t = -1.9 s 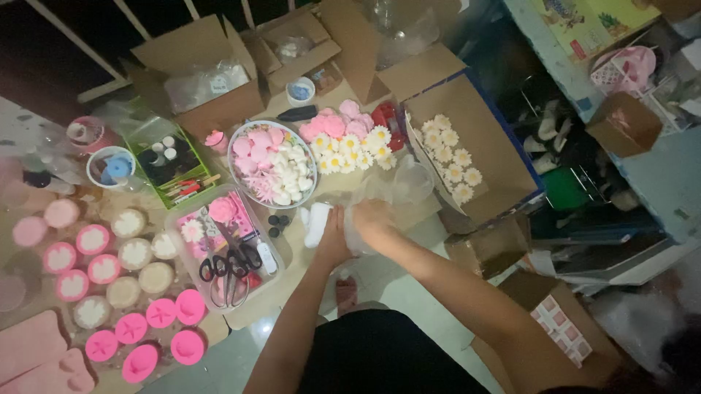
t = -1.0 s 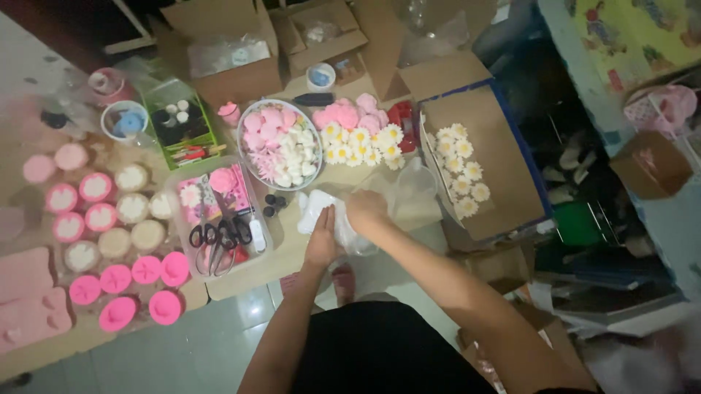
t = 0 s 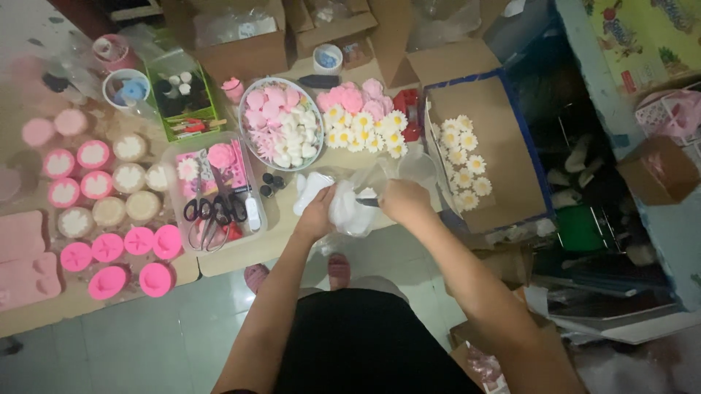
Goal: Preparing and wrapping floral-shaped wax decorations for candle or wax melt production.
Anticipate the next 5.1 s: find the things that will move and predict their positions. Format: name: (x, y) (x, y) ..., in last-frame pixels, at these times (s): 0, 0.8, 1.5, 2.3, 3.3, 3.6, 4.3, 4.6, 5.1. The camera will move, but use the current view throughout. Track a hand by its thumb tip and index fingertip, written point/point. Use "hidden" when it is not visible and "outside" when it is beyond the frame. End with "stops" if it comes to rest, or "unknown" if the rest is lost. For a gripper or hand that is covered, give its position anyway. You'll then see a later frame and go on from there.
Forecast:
dark-bladed knife: (371, 202) (355, 196) (352, 199) (358, 197) (365, 192) (360, 197) (361, 208) (361, 213) (361, 221)
left hand: (337, 225)/(334, 184) (338, 232)/(334, 186) (338, 237)/(334, 188) (344, 234)/(333, 188) (336, 237)/(337, 187) (339, 235)/(338, 188) (340, 233)/(333, 192) (340, 237)/(332, 196) (335, 241)/(327, 198)
right hand: (383, 198)/(391, 197) (365, 192)/(367, 188) (355, 199)/(363, 191) (364, 189)/(366, 184) (378, 186)/(379, 183) (375, 189)/(373, 185) (356, 188)/(355, 187) (354, 186)/(356, 186) (374, 236)/(373, 226)

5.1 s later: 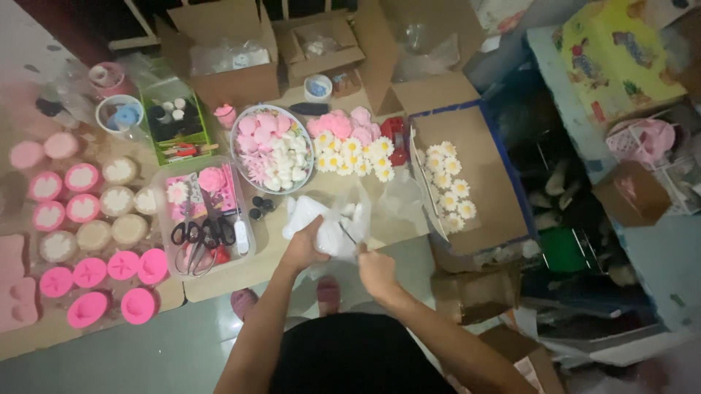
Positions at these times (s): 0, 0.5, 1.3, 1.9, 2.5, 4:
dark-bladed knife: (353, 239) (392, 230) (376, 234) (377, 232) (376, 223) (374, 248)
right hand: (365, 253)/(364, 243) (401, 261)/(400, 244) (378, 261)/(380, 257) (378, 252)/(381, 254) (383, 239)/(386, 244) (392, 257)/(390, 257)

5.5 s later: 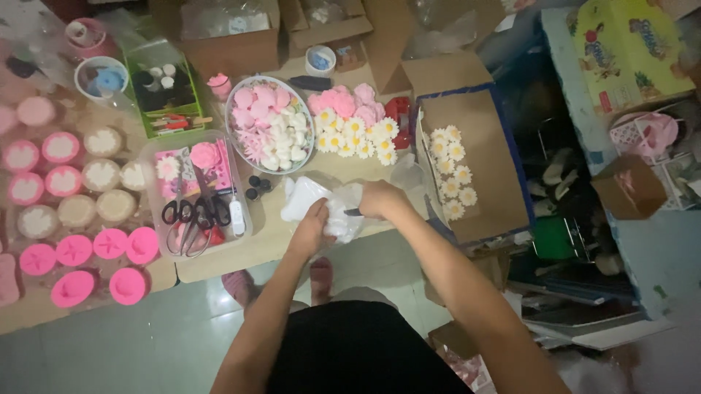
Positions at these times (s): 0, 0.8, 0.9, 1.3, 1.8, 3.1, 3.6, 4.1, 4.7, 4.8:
left hand: (332, 241)/(328, 208) (334, 238)/(329, 205) (334, 237)/(327, 205) (336, 235)/(323, 201) (336, 233)/(321, 198) (336, 229)/(319, 203) stops
right hand: (368, 208)/(369, 203) (355, 224)/(355, 224) (359, 237)/(358, 239) (379, 237)/(378, 246) (372, 219)/(375, 220) (380, 226)/(382, 226) (359, 210)/(360, 211) (350, 204)/(356, 191) (356, 236)/(359, 239) (355, 236)/(359, 237)

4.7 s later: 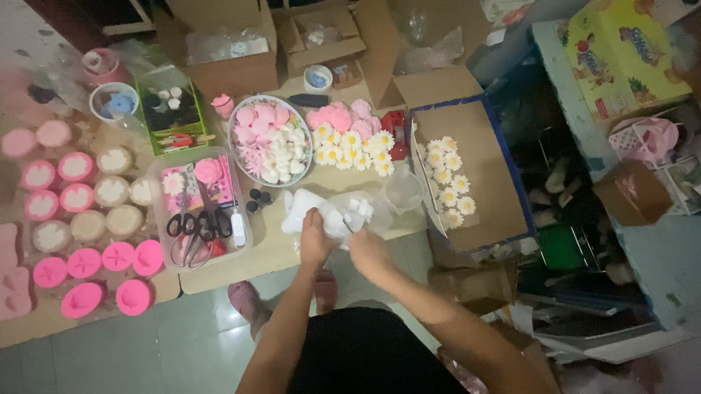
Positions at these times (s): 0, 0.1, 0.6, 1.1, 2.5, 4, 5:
white wax block in clear plastic bag: (326, 216) (328, 214) (327, 218) (321, 218) (323, 216) (323, 229) (244, 354)
dark-bladed knife: (349, 228) (352, 231) (360, 233) (350, 225) (362, 226) (218, 220) (209, 240)
left hand: (338, 241)/(320, 214) (337, 239)/(323, 214) (336, 241)/(322, 213) (336, 242)/(323, 216) (334, 242)/(322, 213) (235, 237)/(215, 234) (247, 369)/(258, 337)
right hand: (357, 248)/(359, 251) (355, 248)/(359, 249) (371, 243)/(374, 247) (347, 228)/(358, 217) (375, 229)/(383, 233) (325, 268)/(349, 238) (300, 342)/(295, 344)

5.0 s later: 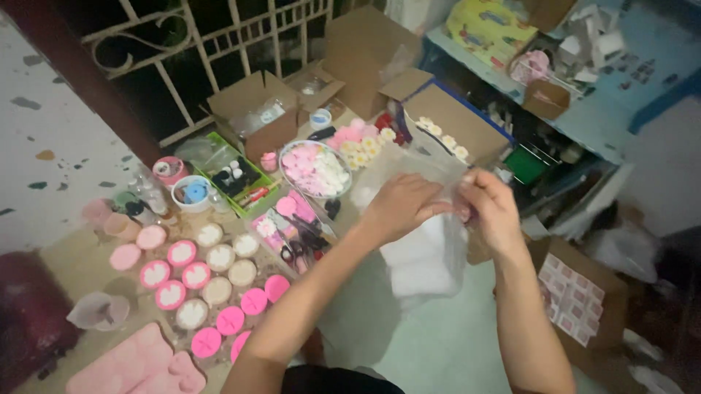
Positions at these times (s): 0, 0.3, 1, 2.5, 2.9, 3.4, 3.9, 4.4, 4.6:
white wax block in clear plastic bag: (418, 246) (403, 316) (328, 386) outside (2, 377) outside outside outside (130, 361)
left hand: (442, 213)/(440, 187) (484, 249)/(478, 244) outside outside outside outside outside outside outside
right hand: (465, 187)/(462, 191) (465, 269)/(481, 232) (380, 365)/(351, 352) outside/(6, 341) outside/(24, 340) outside/(85, 326) (136, 370)/(152, 339) (101, 342)/(115, 336) (108, 331)/(123, 329)

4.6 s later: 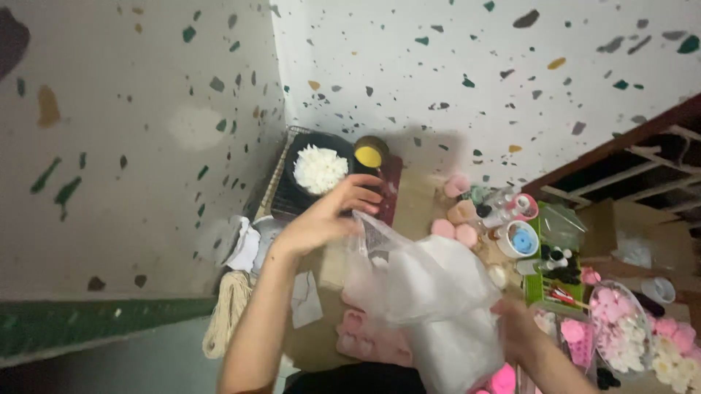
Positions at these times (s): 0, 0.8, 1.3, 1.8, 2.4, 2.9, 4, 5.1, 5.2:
white wax block in clear plastic bag: (438, 306) (416, 235) (379, 195) (383, 184) (376, 231) (374, 266) (346, 177) (344, 164) (346, 164)
left hand: (356, 223)/(374, 172) (294, 114)/(300, 109) (314, 166)/(340, 151) (337, 154)/(367, 145) (352, 192)/(370, 190) (339, 207)/(354, 207) (300, 172)/(313, 161) (293, 136)/(296, 152) (298, 143)/(305, 153)
right hand: (492, 300)/(464, 289) (458, 222)/(435, 226) (418, 174)/(401, 180) (425, 161)/(407, 173) (439, 238)/(432, 237) (441, 245)/(427, 241) (374, 163)/(355, 165) (378, 146)/(360, 151) (379, 145)/(360, 150)

